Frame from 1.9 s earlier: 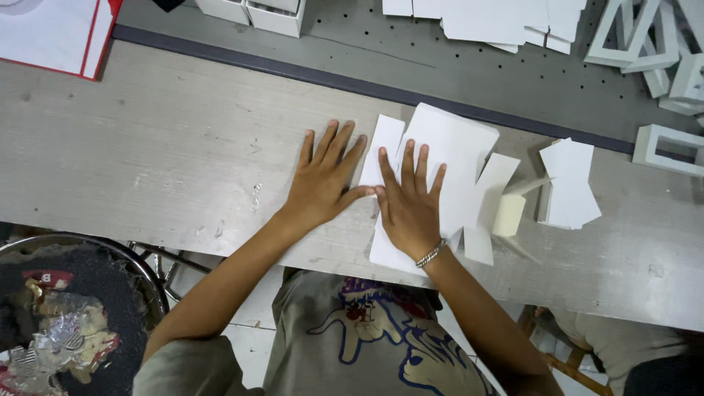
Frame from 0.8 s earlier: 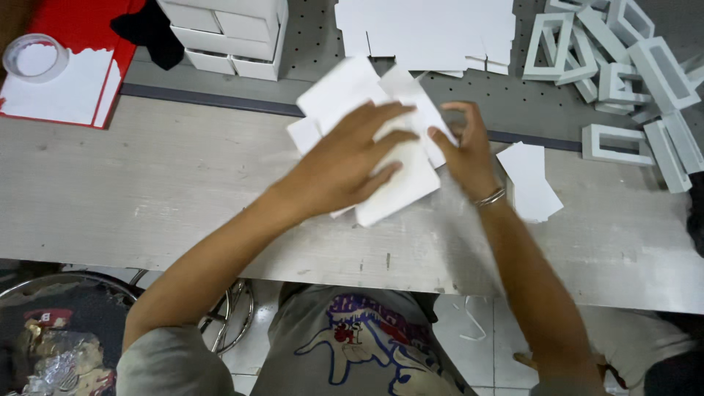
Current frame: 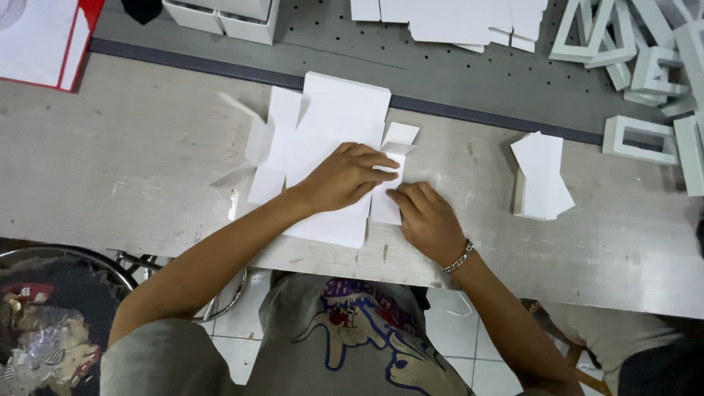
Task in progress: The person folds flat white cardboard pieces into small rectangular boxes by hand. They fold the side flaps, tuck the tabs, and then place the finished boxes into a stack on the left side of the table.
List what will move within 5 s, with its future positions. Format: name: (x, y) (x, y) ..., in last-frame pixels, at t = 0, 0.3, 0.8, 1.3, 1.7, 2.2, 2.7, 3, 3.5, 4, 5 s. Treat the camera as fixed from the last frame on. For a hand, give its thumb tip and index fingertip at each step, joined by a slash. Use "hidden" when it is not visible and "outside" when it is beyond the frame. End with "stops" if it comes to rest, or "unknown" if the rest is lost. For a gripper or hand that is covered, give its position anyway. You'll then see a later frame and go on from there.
white cardboard box blank: (333, 160) (333, 160) (333, 161) (333, 162) (347, 166) (362, 164) (363, 160) stops
left hand: (378, 182)/(393, 180) (372, 193)/(387, 176) (382, 181)/(384, 156) (204, 154)/(213, 131) (251, 206)/(292, 183) (329, 176)/(336, 173) (340, 170)/(337, 170) (348, 174)/(342, 175) (344, 171)/(339, 169) (340, 169)/(349, 166) (305, 183)/(345, 175)
right hand: (403, 205)/(389, 194) (394, 186)/(401, 186) (388, 182)/(390, 150) (400, 206)/(402, 191) (399, 214)/(386, 201) (393, 193)/(394, 189) (378, 178)/(379, 177) (378, 177)/(376, 175) (377, 177)/(373, 176) (379, 176)/(370, 173) (392, 256)/(369, 176)

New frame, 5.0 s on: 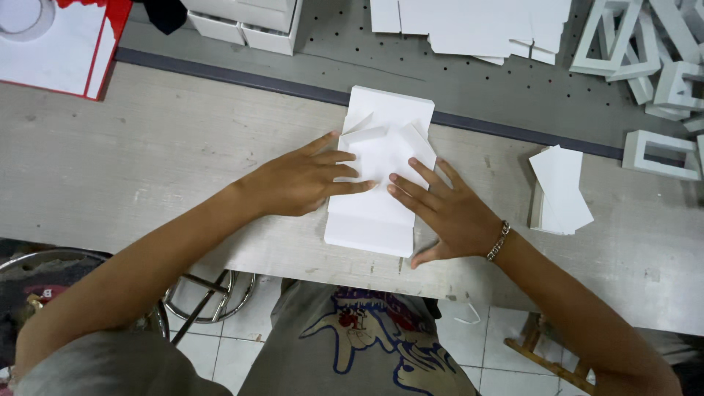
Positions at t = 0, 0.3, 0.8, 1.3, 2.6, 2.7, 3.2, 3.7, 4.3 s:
white cardboard box blank: (381, 169) (383, 167) (388, 158) (389, 158) (399, 169) (401, 169) (405, 180) (405, 191) (401, 210)
left hand: (324, 195)/(365, 189) (326, 195)/(366, 188) (342, 189)/(368, 159) (351, 186)/(349, 171) (393, 204)/(399, 207) (394, 201)/(400, 205) (393, 217)/(394, 212) (396, 232)/(393, 229) (345, 225)/(359, 219)
right hand: (410, 270)/(389, 190) (403, 214)/(392, 188) (416, 188)/(435, 163) (398, 194)/(407, 181) (430, 201)/(420, 191) (428, 202)/(423, 196) (430, 228)/(417, 227) (424, 251)/(420, 245) (420, 240)/(423, 241)

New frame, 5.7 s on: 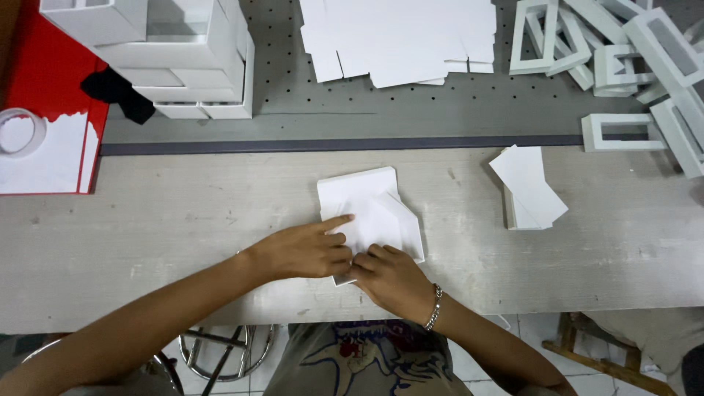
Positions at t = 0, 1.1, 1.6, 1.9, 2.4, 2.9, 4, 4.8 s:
white cardboard box blank: (375, 236) (381, 220) (378, 208) (377, 211) stops
left hand: (338, 256)/(338, 260) (351, 270)/(350, 250) (322, 229)/(335, 226) (387, 279)/(383, 243) (352, 236)/(352, 231) (352, 231)/(346, 229) (330, 244)/(356, 226) (329, 236)/(361, 225)
right hand: (354, 278)/(355, 275) (365, 257)/(365, 254) (432, 251)/(408, 226) (381, 270)/(383, 256) (392, 234)/(393, 233) (384, 230)/(387, 229) (406, 282)/(381, 229) (401, 238)/(383, 227)

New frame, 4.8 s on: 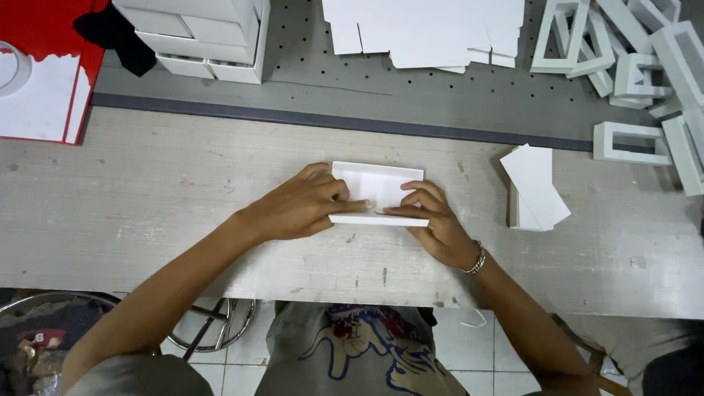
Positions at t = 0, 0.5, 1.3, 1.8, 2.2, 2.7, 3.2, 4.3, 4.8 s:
white cardboard box blank: (378, 195) (377, 189) (382, 186) (374, 192) (378, 183) (380, 186) (382, 188) (401, 193) (400, 195)
left hand: (332, 215)/(367, 207) (341, 217)/(353, 191) (356, 210)/(360, 202) (381, 223)/(381, 213) (375, 211)/(374, 207) (380, 214)/(374, 209) (381, 215)/(376, 209) (364, 220)/(363, 225) (363, 224)/(375, 226)
right hand: (405, 224)/(388, 211) (401, 206)/(402, 197) (388, 213)/(399, 213) (386, 232)/(393, 225) (409, 217)/(403, 214) (413, 223)/(402, 223) (399, 234)/(403, 229) (380, 233)/(380, 229) (385, 238)/(383, 233)

